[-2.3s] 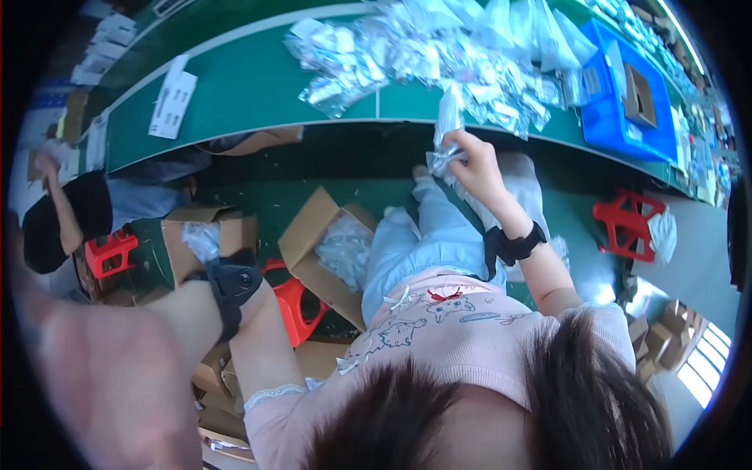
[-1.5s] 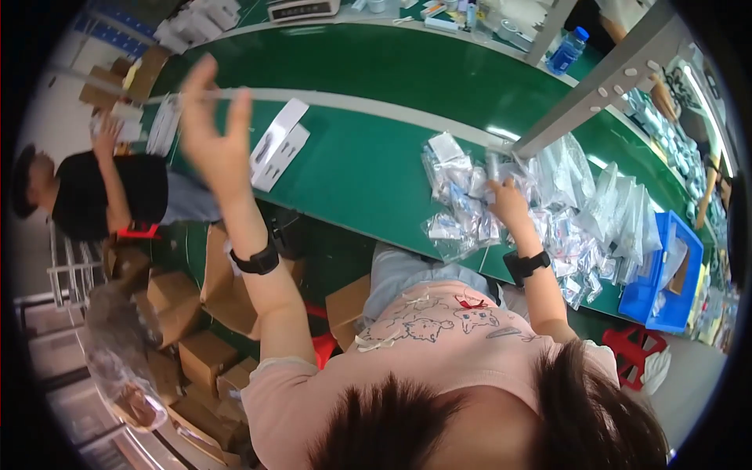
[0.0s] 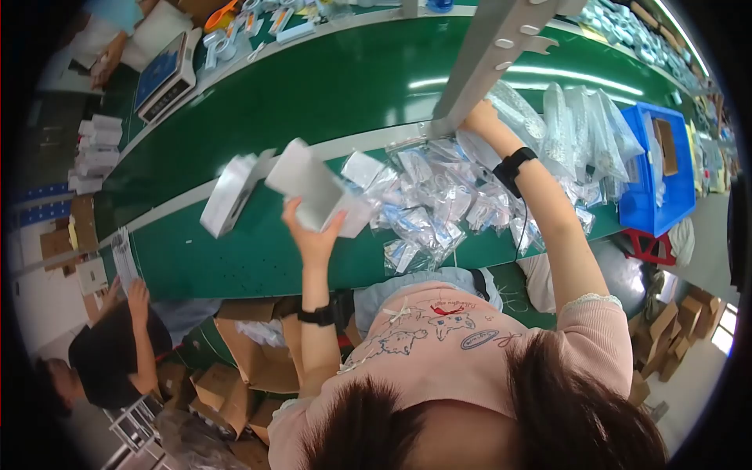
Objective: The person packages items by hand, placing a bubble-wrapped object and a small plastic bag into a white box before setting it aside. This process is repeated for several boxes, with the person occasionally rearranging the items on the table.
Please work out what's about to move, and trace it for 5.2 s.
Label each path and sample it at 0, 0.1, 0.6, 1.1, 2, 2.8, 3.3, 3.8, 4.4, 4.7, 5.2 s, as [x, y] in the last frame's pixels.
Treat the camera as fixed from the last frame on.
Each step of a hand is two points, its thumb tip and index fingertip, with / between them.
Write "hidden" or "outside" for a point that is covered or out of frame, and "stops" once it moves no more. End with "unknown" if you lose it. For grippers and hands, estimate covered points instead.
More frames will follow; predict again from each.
white product box: [315, 188] [331, 175] [340, 171] [338, 202] [331, 186] [314, 48] [290, 71] stops
white product box: [231, 194] [231, 194] [231, 194] [231, 194] [231, 194] [272, 174] [284, 205] [325, 195] [302, 200] [298, 212] [296, 208]
bubble-wrapped handheld fan: [476, 143] [476, 141] [552, 179] [314, 174] hidden [310, 47] [279, 64] stops
bubble-wrapped handheld fan: [519, 114] [519, 114] [519, 114] [519, 114] [519, 114] [519, 114] [521, 114] [534, 113] [305, 191] [309, 208] [307, 200]
small plastic accessory bag: hidden hidden hidden hidden hidden hidden hidden hidden hidden [422, 133] [376, 149]
left hand: [340, 213]/[296, 197] [352, 204]/[308, 186] [366, 198]/[315, 185] [368, 200]/[322, 195] [326, 210]/[313, 209] [269, 197]/[248, 163] [282, 211]/[281, 167] [341, 216]/[309, 185] [339, 212]/[292, 214] [328, 222]/[292, 214] [299, 213]/[291, 214]
right hand: [455, 121]/[461, 104] [455, 120]/[456, 102] [569, 154]/[579, 114] [339, 192]/[327, 178] [356, 202]/[357, 191] [319, 76]/[353, 20] [483, 137]/[484, 115] [550, 93]/[560, 74] [365, 184]/[361, 158] [419, 151]/[410, 131] [384, 151]/[374, 137]

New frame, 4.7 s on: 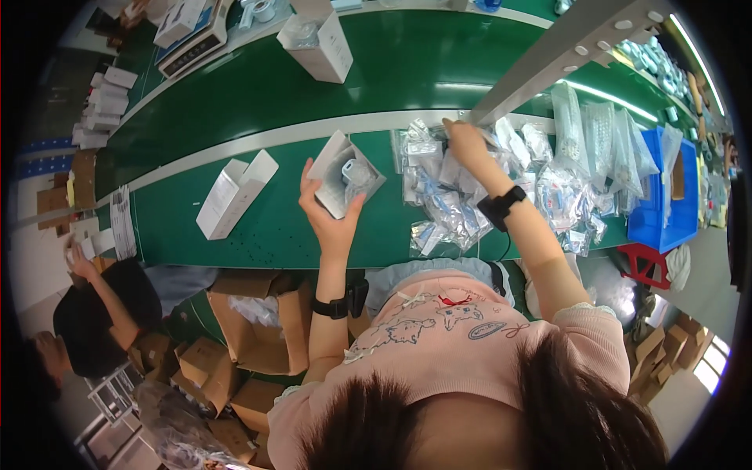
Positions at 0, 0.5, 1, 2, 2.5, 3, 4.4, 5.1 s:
white product box: [344, 176] [336, 176] [324, 173] [271, 58] stops
white product box: [235, 195] [235, 195] [235, 195] [359, 203] [356, 198] [365, 177] [354, 150] [329, 152]
bubble-wrapped handheld fan: [350, 176] [344, 170] [342, 121] [341, 34] [341, 34] [341, 34] hidden hidden
bubble-wrapped handheld fan: [569, 127] [569, 127] [569, 127] [569, 127] [552, 124] [420, 113] hidden [344, 160]
small plastic accessory bag: [456, 122] [430, 124] [337, 164] hidden hidden hidden hidden hidden
small plastic accessory bag: hidden [381, 184] [390, 212] stops
left hand: [364, 195]/[329, 182] [334, 182]/[325, 183] [328, 182]/[322, 183] [355, 214]/[340, 170] [359, 202]/[344, 161] [394, 181]/[350, 167] [344, 157]/[335, 155] [334, 158]/[331, 160]
right hand: [452, 138]/[444, 118] [437, 128]/[430, 112] [373, 206]/[353, 194] [451, 149]/[447, 131] [544, 112]/[555, 90] [445, 102]/[469, 82] [389, 141]/[381, 139] [376, 184]/[361, 154]

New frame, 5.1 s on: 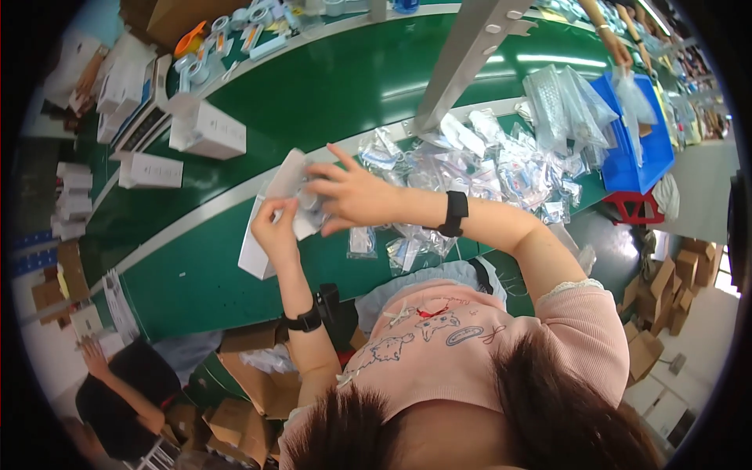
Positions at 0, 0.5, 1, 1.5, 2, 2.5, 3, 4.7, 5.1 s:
white product box: [294, 194] [315, 60] [233, 127] stops
white product box: [256, 244] [282, 221] [301, 213] [332, 158] [321, 178] [339, 173] [332, 171] [290, 85] [290, 85]
white product box: hidden hidden hidden [221, 265] [221, 265] [221, 265] [221, 265] [326, 244] [402, 174]
bubble-wrapped handheld fan: [310, 197] [291, 88] [256, 109] [256, 109] [256, 109] [256, 109] [256, 109] hidden hidden
bubble-wrapped handheld fan: [548, 108] [548, 108] [550, 98] [548, 106] [336, 116] [349, 179] hidden [269, 84] [269, 84]
bubble-wrapped handheld fan: hidden hidden hidden hidden [559, 106] [559, 106] [559, 106] [558, 107] [581, 125]
small plastic accessory bag: hidden hidden hidden hidden hidden [386, 150] [351, 197] hidden hidden
left hand: [297, 201]/[294, 204] [285, 225]/[260, 194] [304, 214]/[270, 192] [352, 187]/[316, 159] [359, 178]/[311, 179] [362, 197]/[317, 190] [337, 198]/[327, 192] [309, 246]/[283, 220] [388, 205]/[353, 154]
right hand: [341, 216]/[318, 193] [308, 114]/[330, 55] [532, 107]/[540, 104] [545, 99]/[563, 78] [343, 124]/[374, 85] [391, 147]/[386, 127] [366, 181]/[375, 166] [561, 105]/[568, 96] [610, 107]/[601, 80]

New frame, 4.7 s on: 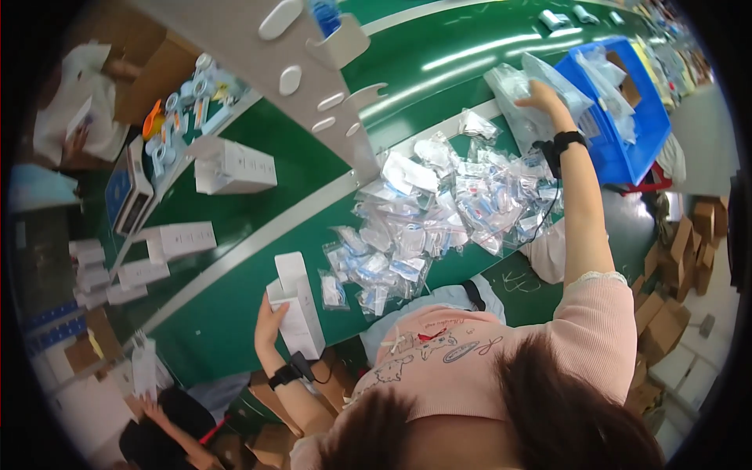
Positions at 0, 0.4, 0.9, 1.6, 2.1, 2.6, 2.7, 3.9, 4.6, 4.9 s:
white product box: [297, 305] [309, 271] [319, 251] [284, 227] [287, 227] [285, 235] [276, 222] [199, 210] stops
white product box: hidden [279, 340] [279, 340] [279, 340] [279, 340] [279, 340] [279, 340] [281, 248] [313, 231] [320, 250]
bubble-wrapped handheld fan: [519, 103] [532, 140] [321, 296] [275, 251] [272, 256] [269, 262] [270, 244] [218, 189] [218, 189] hidden
bubble-wrapped handheld fan: hidden [504, 116] [504, 116] [504, 116] [504, 116] [504, 116] [504, 116] [514, 96] [387, 174] [310, 209]
small plastic accessory bag: hidden hidden hidden [436, 145] [276, 244] hidden hidden hidden hidden hidden
left hand: [287, 305]/[262, 283] [323, 282]/[280, 244] [361, 255]/[308, 254] [310, 239]/[273, 231] [280, 241]/[274, 239] [282, 250]/[263, 240] [291, 269]/[254, 251] [293, 260]/[262, 239] [353, 263]/[311, 247] [343, 254]/[295, 255]
right hand: [523, 99]/[531, 86] [565, 109]/[551, 71] [346, 223]/[343, 194] [438, 149]/[431, 132] [301, 242]/[292, 234] [311, 250]/[285, 202] [310, 247]/[285, 184] [509, 107]/[509, 77] [402, 166]/[430, 107] [320, 220]/[309, 190]

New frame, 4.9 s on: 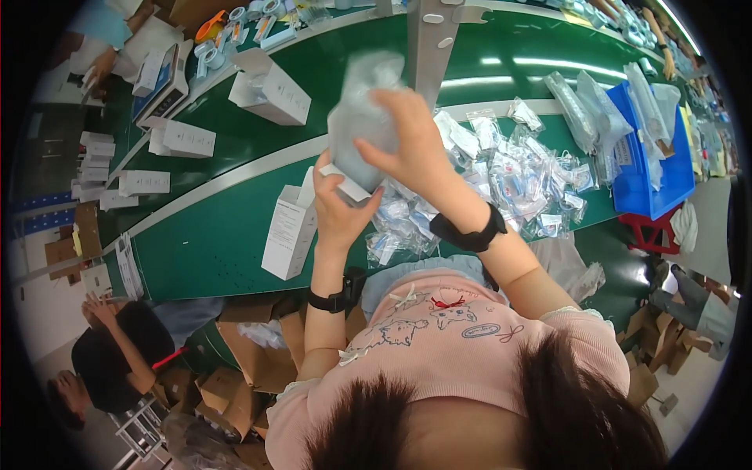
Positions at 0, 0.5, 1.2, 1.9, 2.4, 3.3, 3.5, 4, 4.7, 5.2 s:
white product box: [350, 174] [335, 128] [322, 126] [323, 60] [226, 120] stops
white product box: [290, 229] [290, 229] [290, 229] [301, 214] [323, 130] [326, 170] [332, 141] [344, 137] [337, 130] [340, 136]
bubble-wrapped handheld fan: [364, 117] [340, 139] [326, 103] [315, 78] [277, 104] [277, 104] [277, 104] [277, 104] [277, 104] hidden
bubble-wrapped handheld fan: [571, 112] [571, 112] [571, 112] [571, 112] [573, 101] [337, 113] [341, 142] [342, 140] hidden hidden
small plastic accessory bag: [485, 129] [487, 126] [328, 127] hidden hidden hidden hidden hidden hidden hidden
small plastic accessory bag: hidden hidden hidden hidden hidden [453, 123] [453, 123] [459, 132] [331, 139] hidden
left hand: [373, 183]/[325, 168] [350, 163]/[309, 142] [323, 137]/[315, 142] [297, 217]/[288, 187] [328, 166]/[296, 127] [360, 166]/[314, 164] [371, 165]/[320, 160] [353, 157]/[324, 138] [327, 143]/[319, 143] [254, 214]/[232, 238]
right hand: [371, 130]/[378, 90] [493, 129]/[493, 116] [354, 153]/[342, 143] [319, 100]/[343, 47] [575, 112]/[577, 87] [330, 139]/[340, 102] [358, 151]/[349, 127] [474, 130]/[476, 120] [360, 160]/[358, 156] [367, 174]/[351, 141]

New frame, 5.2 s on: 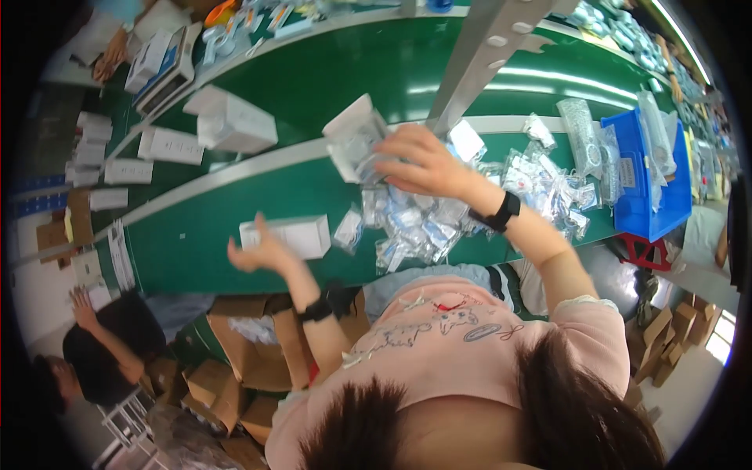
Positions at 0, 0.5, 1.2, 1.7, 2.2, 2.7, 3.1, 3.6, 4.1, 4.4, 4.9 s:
white product box: [358, 141] [347, 41] [248, 95] stops
white product box: [291, 237] [299, 193] [333, 198] [366, 185] [412, 193] [414, 146] [403, 157] [383, 147] [368, 119] [360, 39] [341, 60]
white product box: hidden hidden [304, 209] [304, 209] [304, 209] [304, 209] [304, 209] [304, 209] [304, 209] [330, 218] [348, 203]
bubble-wrapped handheld fan: hidden [362, 37] [334, 56] [311, 74] [311, 74] [311, 74] hidden hidden hidden hidden hidden
bubble-wrapped handheld fan: [579, 136] [579, 136] [579, 130] [562, 179] [414, 143] [409, 156] [404, 156] [387, 139] [371, 123] [360, 40] hidden
bubble-wrapped handheld fan: hidden hidden hidden [569, 133] [569, 133] [569, 133] [569, 133] [569, 133] [569, 133] [569, 133] [561, 118]
small plastic accessory bag: hidden hidden hidden hidden hidden [461, 142] [471, 162] [386, 159] hidden hidden hidden
left hand: [258, 217]/[234, 242] [299, 192]/[258, 191] [318, 186]/[309, 153] [366, 202]/[337, 165] [417, 195]/[375, 169] [404, 181]/[382, 153] [382, 165]/[373, 159] [369, 154]/[359, 156] [325, 174]/[301, 163] [321, 205]/[310, 179] [356, 202]/[332, 161]
right hand: [387, 184]/[374, 149] [325, 84]/[363, 30] [576, 130]/[593, 116] [599, 171]/[583, 132] [419, 143]/[435, 114] [471, 141]/[465, 129] [467, 151]/[480, 139] [399, 184]/[389, 166] [378, 159]/[391, 102] [346, 69]/[392, 30] [552, 116]/[559, 90]

